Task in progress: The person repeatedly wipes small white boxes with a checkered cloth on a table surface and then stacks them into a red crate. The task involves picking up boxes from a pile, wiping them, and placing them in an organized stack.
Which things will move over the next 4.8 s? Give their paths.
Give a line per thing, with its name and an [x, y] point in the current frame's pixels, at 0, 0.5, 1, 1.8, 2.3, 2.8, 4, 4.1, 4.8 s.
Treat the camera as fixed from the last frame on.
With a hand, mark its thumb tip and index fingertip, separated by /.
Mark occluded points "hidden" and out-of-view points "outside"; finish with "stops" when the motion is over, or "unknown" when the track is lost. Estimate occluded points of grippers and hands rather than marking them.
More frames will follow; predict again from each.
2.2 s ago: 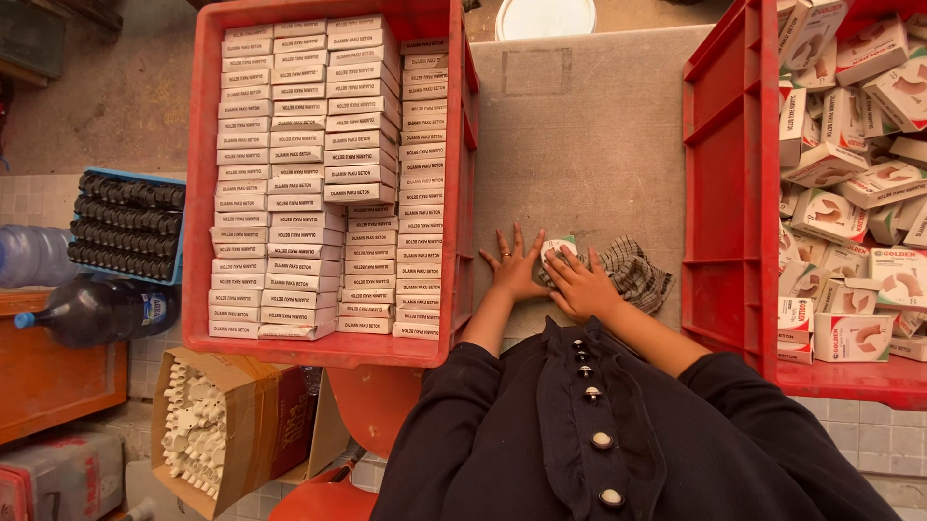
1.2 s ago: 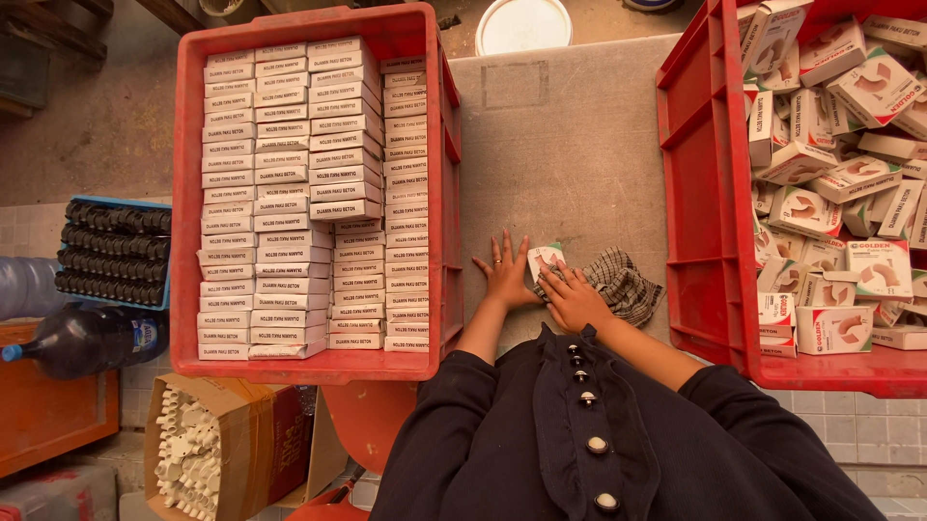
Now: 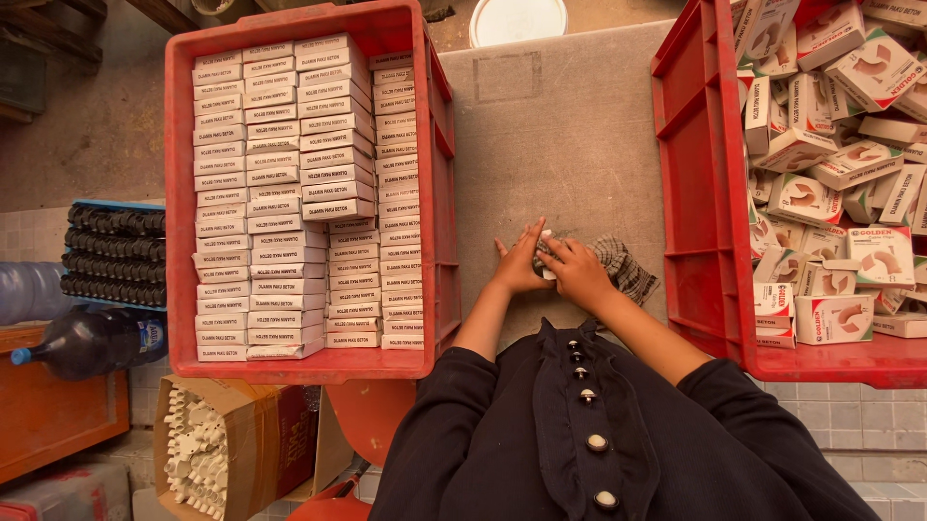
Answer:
checkered cloth: [620, 271] [626, 269] [623, 266] [620, 268] [618, 265] [619, 263] [642, 269] stops
small white box: [546, 255] [550, 255] [551, 253] [554, 254] [555, 252] [556, 253] [335, 216] stops
left hand: [554, 288]/[543, 216] [555, 288]/[550, 224] [557, 287]/[549, 224] [542, 293]/[544, 230] [540, 288]/[537, 230] [539, 287]/[540, 232] [336, 243]/[301, 237] [338, 238]/[305, 226] [324, 228]/[297, 229]
right hand: [557, 264]/[539, 254] [568, 269]/[543, 258] [572, 269]/[543, 257] [567, 286]/[543, 272] [560, 279]/[535, 267] [558, 277]/[538, 265] [352, 228]/[322, 221] [357, 225]/[341, 221] [328, 245]/[351, 182]

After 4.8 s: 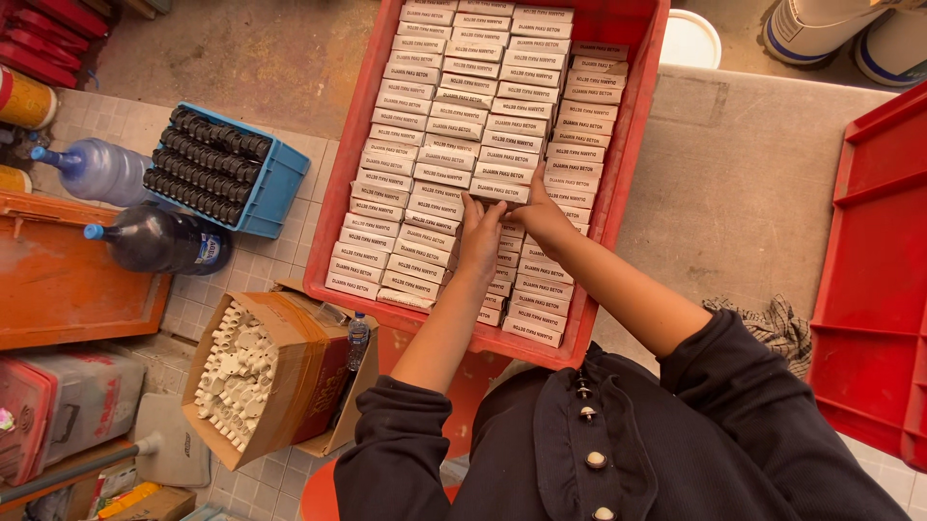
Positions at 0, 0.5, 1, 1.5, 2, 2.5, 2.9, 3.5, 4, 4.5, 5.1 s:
checkered cloth: [768, 330] [768, 330] [768, 330] [768, 330] [768, 330] [768, 330] [768, 330] [780, 335] [759, 314] stops
small white box: outside outside outside outside outside outside [742, 254] [673, 300] [665, 299] stops
left hand: [505, 201]/[462, 195] [588, 210]/[533, 186] outside outside outside outside [780, 300]/[800, 217] [685, 339]/[689, 267] [685, 335]/[678, 270] [675, 332]/[671, 266] [674, 334]/[673, 266]
right hand: [506, 219]/[541, 164] [613, 221]/[624, 192] outside outside outside outside [782, 289]/[768, 281] [736, 322]/[718, 284] [692, 304]/[685, 275] [687, 305]/[687, 273] [677, 310]/[668, 282]

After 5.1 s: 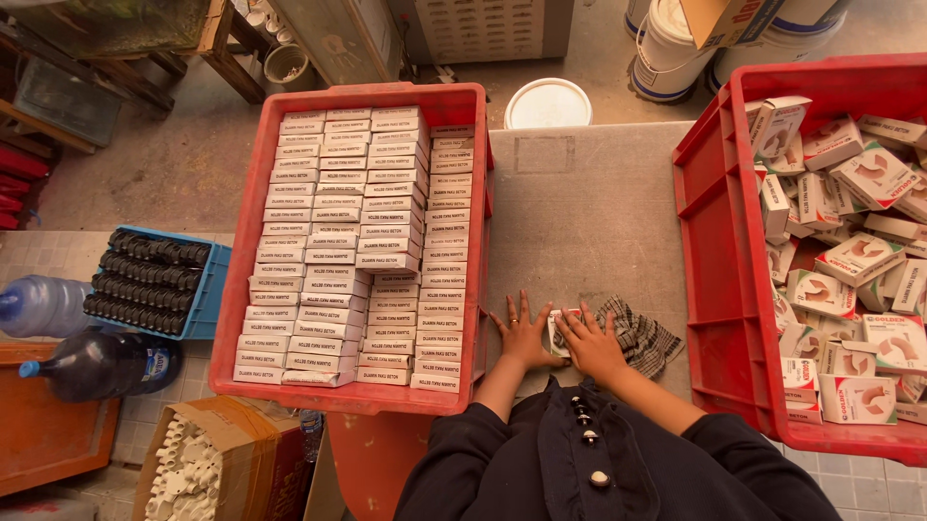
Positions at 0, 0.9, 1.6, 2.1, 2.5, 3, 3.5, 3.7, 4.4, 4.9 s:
checkered cloth: [634, 336] [620, 307] [629, 319] [633, 326] [629, 319] [635, 316] [649, 343] [656, 339] [658, 327] [654, 326]
small white box: [565, 331] [561, 334] [565, 330] [564, 331] [564, 333] [565, 333] [579, 329] [586, 326] stops
left hand: [563, 365]/[551, 304] [566, 364]/[548, 302] [565, 364]/[549, 300] [566, 364]/[549, 300] [566, 365]/[550, 302] [565, 366]/[549, 302] [579, 361]/[583, 293] [584, 358]/[589, 289] [589, 359]/[592, 300] [591, 359]/[591, 300]
right hand: [566, 342]/[553, 318] [560, 327]/[550, 318] [569, 341]/[560, 329] [570, 346]/[563, 326] [567, 333]/[556, 314] [567, 330]/[552, 309] [594, 337]/[586, 316] [605, 341]/[591, 321] [604, 334]/[585, 326] [595, 328]/[581, 323]

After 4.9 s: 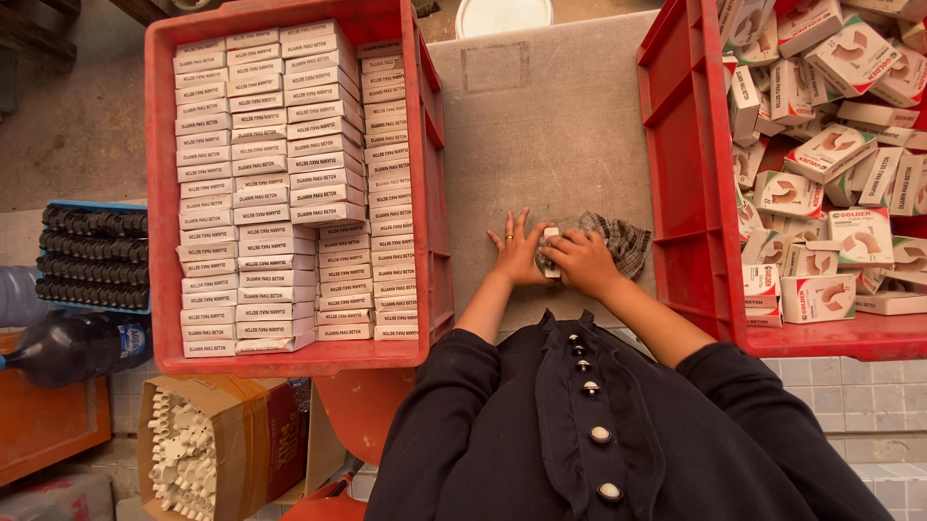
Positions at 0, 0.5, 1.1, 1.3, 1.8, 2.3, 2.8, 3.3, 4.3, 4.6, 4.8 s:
checkered cloth: [613, 246] [611, 247] [611, 254] [602, 255] [599, 256] [607, 252] [599, 251] [591, 245] [593, 239] [599, 227] [603, 241]
small white box: [552, 252] [553, 252] [538, 262] [529, 256] [526, 257] [533, 257] stops
left hand: [555, 285]/[552, 225] [556, 285]/[553, 225] [538, 275]/[537, 229] [517, 278]/[521, 222] [523, 284]/[521, 226] [530, 290]/[518, 227] stops
right hand: [556, 254]/[542, 250] [560, 258]/[544, 252] [578, 263]/[563, 253] [547, 271]/[529, 263] [539, 284]/[520, 266] [547, 271]/[525, 253] [539, 281]/[520, 267] [535, 276]/[516, 272] [536, 272]/[520, 266] [536, 251]/[522, 237] [545, 273]/[527, 264]

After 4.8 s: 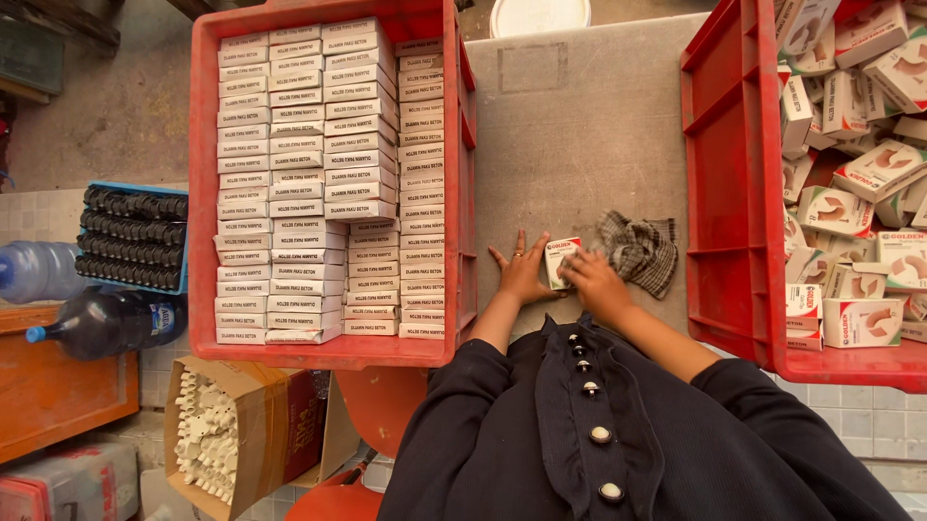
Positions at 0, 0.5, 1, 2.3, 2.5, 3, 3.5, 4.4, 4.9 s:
checkered cloth: [636, 250] [646, 256] [635, 264] [655, 258] [645, 267] [645, 275] [651, 271] [663, 277] [663, 277]
small white box: [563, 263] [571, 264] [574, 262] [586, 266] [585, 265] [585, 264] [558, 262] [352, 222] [360, 221]
left hand: [560, 297]/[548, 232] [569, 298]/[563, 230] [580, 294]/[575, 231] [573, 298]/[573, 225] [576, 296]/[573, 238] [571, 295]/[571, 236] [561, 296]/[535, 243] [359, 240]/[347, 238] [374, 232]/[374, 226]
right hand: [573, 280]/[556, 270] [587, 258]/[574, 247] [587, 280]/[565, 275] [612, 243]/[600, 233] [573, 292]/[568, 266] [578, 304]/[567, 278] [603, 288]/[590, 262] [357, 223]/[383, 196] [357, 200]/[395, 195]

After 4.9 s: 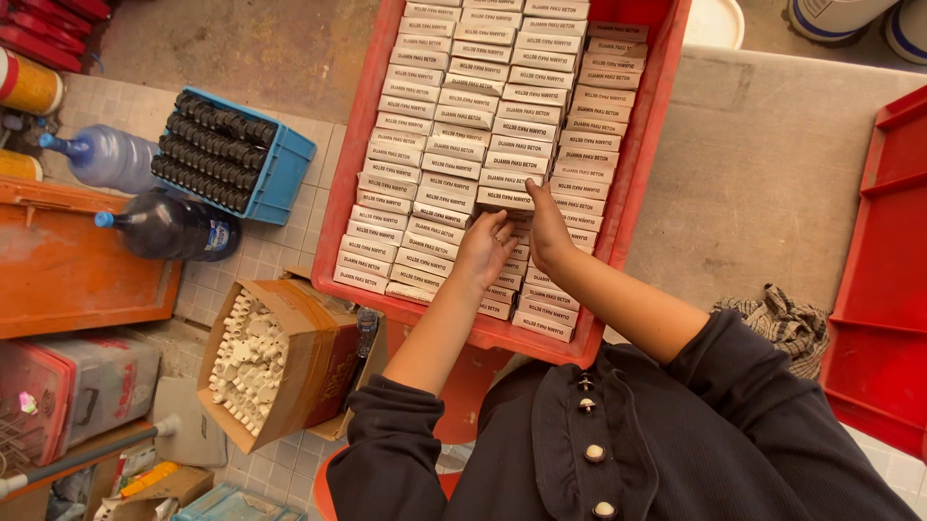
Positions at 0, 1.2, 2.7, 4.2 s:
checkered cloth: [778, 327] [778, 327] [778, 327] [736, 300]
small white box: hidden hidden outside [682, 278]
left hand: [505, 214]/[500, 207] outside outside [665, 313]/[673, 254]
right hand: [528, 179]/[549, 184] outside outside [658, 317]/[649, 289]

